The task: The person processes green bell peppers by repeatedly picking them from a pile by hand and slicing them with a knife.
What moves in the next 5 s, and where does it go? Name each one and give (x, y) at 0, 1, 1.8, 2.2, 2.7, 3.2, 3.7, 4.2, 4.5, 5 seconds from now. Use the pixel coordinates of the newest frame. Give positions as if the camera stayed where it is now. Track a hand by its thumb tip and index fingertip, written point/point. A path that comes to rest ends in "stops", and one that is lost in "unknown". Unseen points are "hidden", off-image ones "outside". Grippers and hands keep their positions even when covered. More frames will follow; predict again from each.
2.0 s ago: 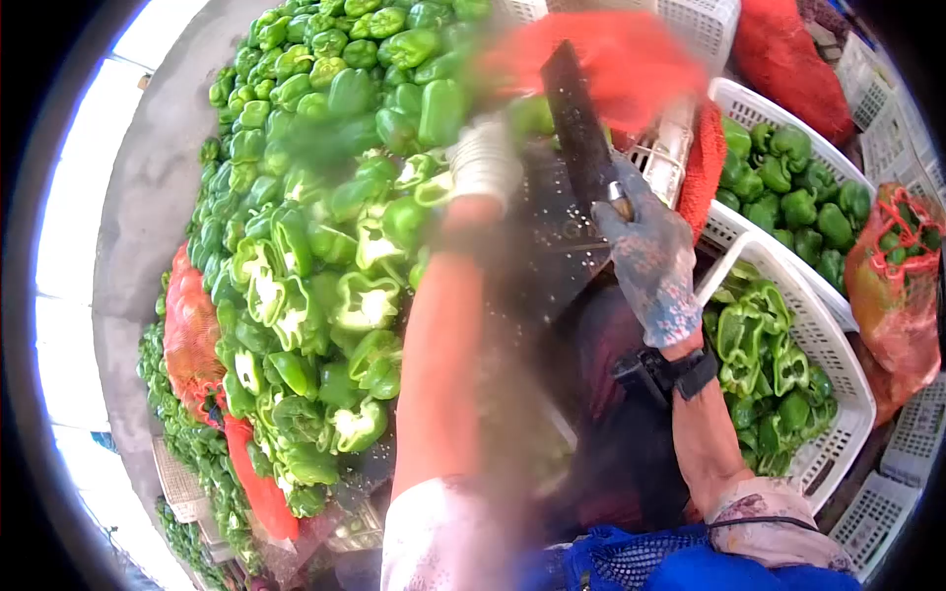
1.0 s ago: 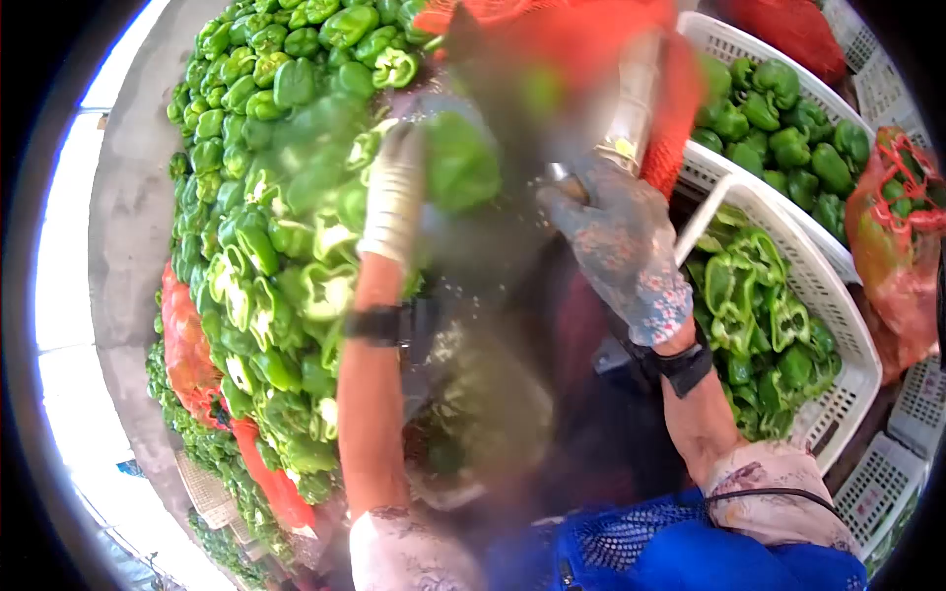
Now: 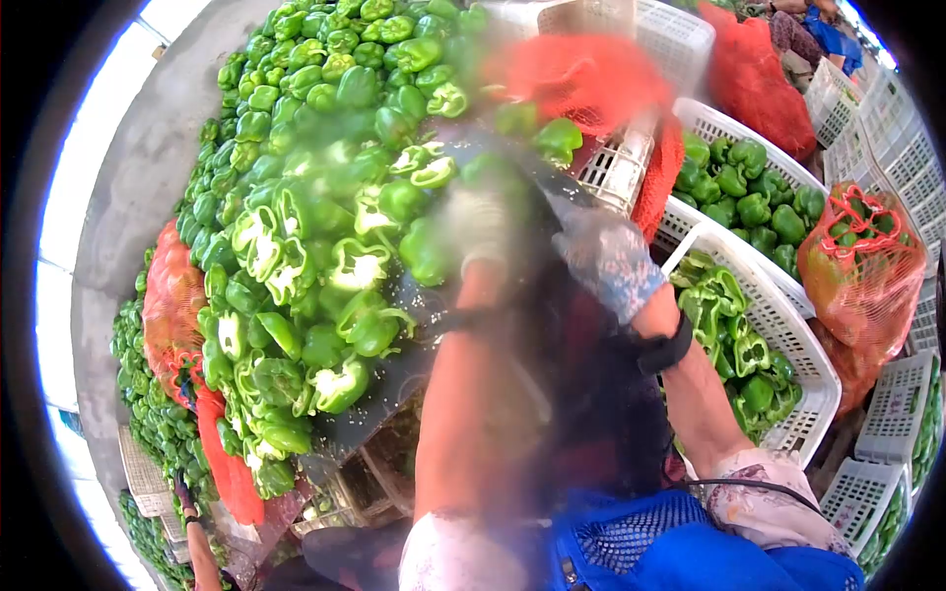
cleaver with wooden handle: (525, 174) (454, 102) (446, 72) (437, 93) (465, 67) (470, 36) (462, 43) (423, 59) (401, 56) (357, 94)
green bell pepper: (495, 185) (233, 253) stops
left hand: (496, 170)/(465, 172) (212, 258)/(199, 251) (447, 272)/(441, 249) (451, 275)/(443, 253) (453, 277)/(445, 256) (455, 275)/(452, 252) (458, 274)/(450, 252) (452, 275)/(447, 257) (454, 281)/(446, 264) (458, 285)/(450, 260)
right hand: (567, 229)/(551, 183) (478, 127)/(477, 113) (468, 91)/(460, 77) (475, 110)/(458, 94) (517, 94)/(495, 76) (493, 60)/(490, 58) (484, 69)/(469, 57) (446, 81)/(442, 72) (420, 71)/(427, 71) (412, 88)/(403, 85)

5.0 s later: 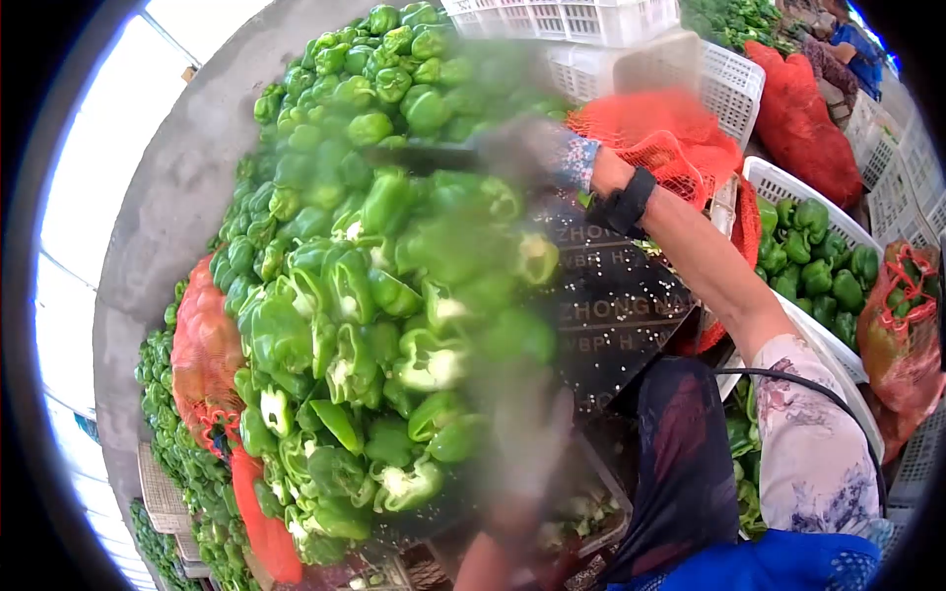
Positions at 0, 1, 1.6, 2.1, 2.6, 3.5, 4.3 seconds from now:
cleaver with wooden handle: (429, 155) (571, 189) (620, 205) (636, 196) (644, 210) (625, 191) (441, 162)
round green bell pepper: (517, 337) (517, 337) (517, 337) (517, 337) (517, 337) (517, 337) (558, 437)
large green bell pepper: hidden (415, 212) (493, 195) (578, 284) stops
left hand: (554, 396)/(547, 370) (444, 265)/(442, 257) (442, 189)/(443, 175) (457, 131)/(455, 144) (484, 169)/(486, 148) (452, 184)/(458, 177) (575, 398)/(555, 332)
right hand: (496, 154)/(484, 148) (614, 241)/(605, 221) (655, 268)/(652, 247) (661, 260)/(660, 240) (666, 259)/(666, 239) (655, 237)/(648, 222) (467, 167)/(452, 163)

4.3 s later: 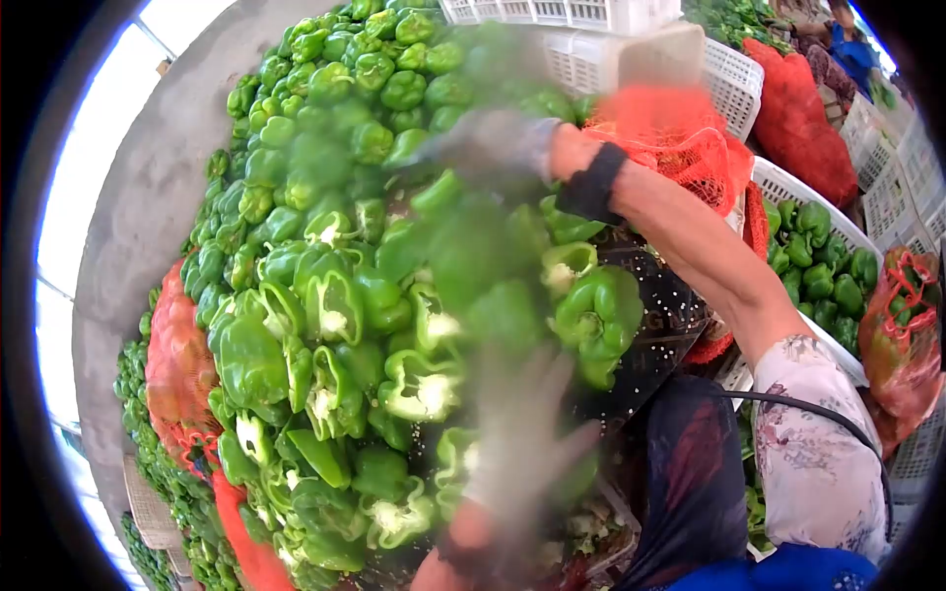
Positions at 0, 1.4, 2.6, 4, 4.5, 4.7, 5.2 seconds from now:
cleaver with wooden handle: (429, 155) (777, 246) hidden (503, 397) stops
round green bell pepper: (569, 470) (566, 449) hidden hidden hidden hidden hidden
green bell pepper half: hidden hidden hidden (478, 568) (473, 578) (476, 585) (482, 547)
left hand: (587, 427)/(565, 355) (383, 169)/(364, 126) outside outside outside stops
right hand: (460, 161)/(441, 156) (788, 323)/(789, 283) (568, 434)/(544, 415) outside/(448, 583) outside outside (486, 566)/(471, 553)

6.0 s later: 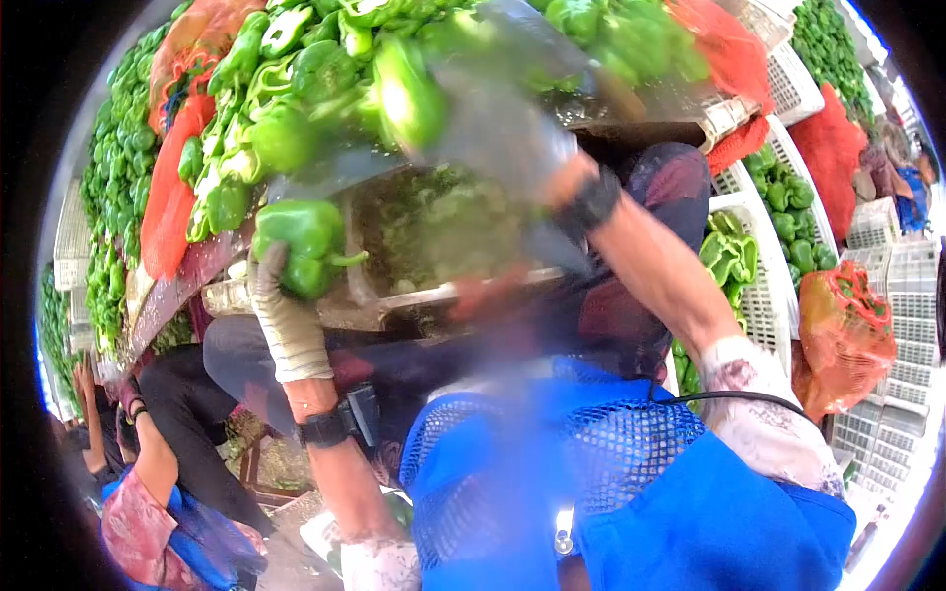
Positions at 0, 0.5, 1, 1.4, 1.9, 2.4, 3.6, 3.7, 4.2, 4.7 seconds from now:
cleaver with wooden handle: (550, 47) (550, 47) (550, 47) (550, 47) (549, 44) (587, 4) outside (548, 50) (738, 52) (741, 78)
green bell pepper with long stem: (300, 244) (354, 227) (342, 235) (301, 229) (488, 84) (497, 81) outside (300, 4) outside outside
green bell pepper half: (406, 92) (386, 106) stops
left hand: (274, 243)/(277, 222) (343, 212)/(327, 201) (322, 228)/(304, 213) (285, 229)/(269, 207) (479, 64)/(458, 59) (472, 64)/(459, 65) outside (309, 2)/outside (602, 19)/outside (676, 109)/(656, 103)
right hand: (414, 115)/(406, 60) (451, 260)/(432, 233) (403, 275)/(394, 271) (435, 45)/(451, 30) (600, 91)/(608, 91) (640, 130)/(656, 67) (589, 97)/(577, 12) (623, 132)/(622, 54) (740, 133)/(763, 94) (745, 144)/(758, 125)

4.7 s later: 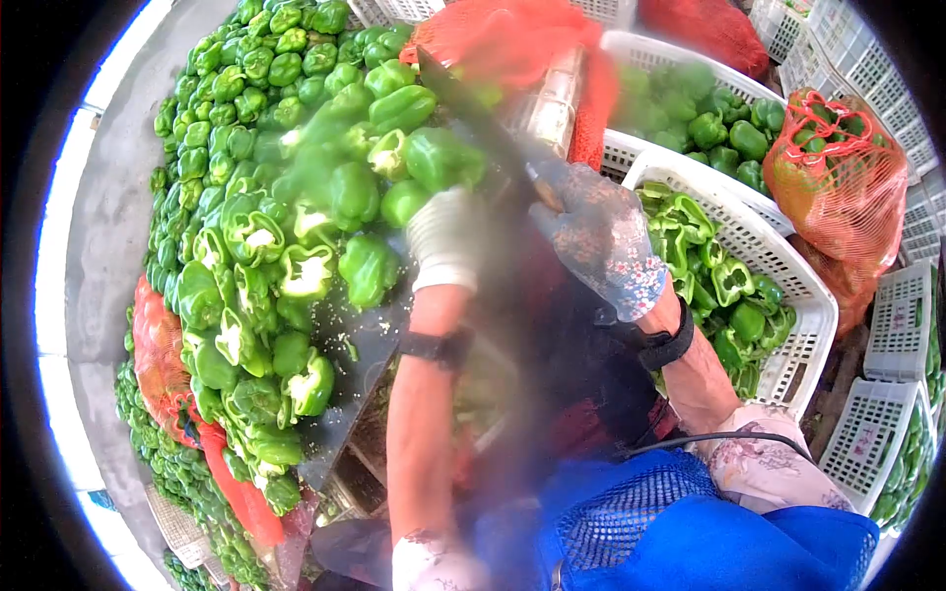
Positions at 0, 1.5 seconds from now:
cleaver with wooden handle: (476, 126) (410, 235)
green bell pepper: (368, 269) (318, 285)
left hand: (479, 199)/(461, 211) (354, 300)/(341, 319)
right hand: (540, 207)/(537, 160) (462, 303)/(443, 275)

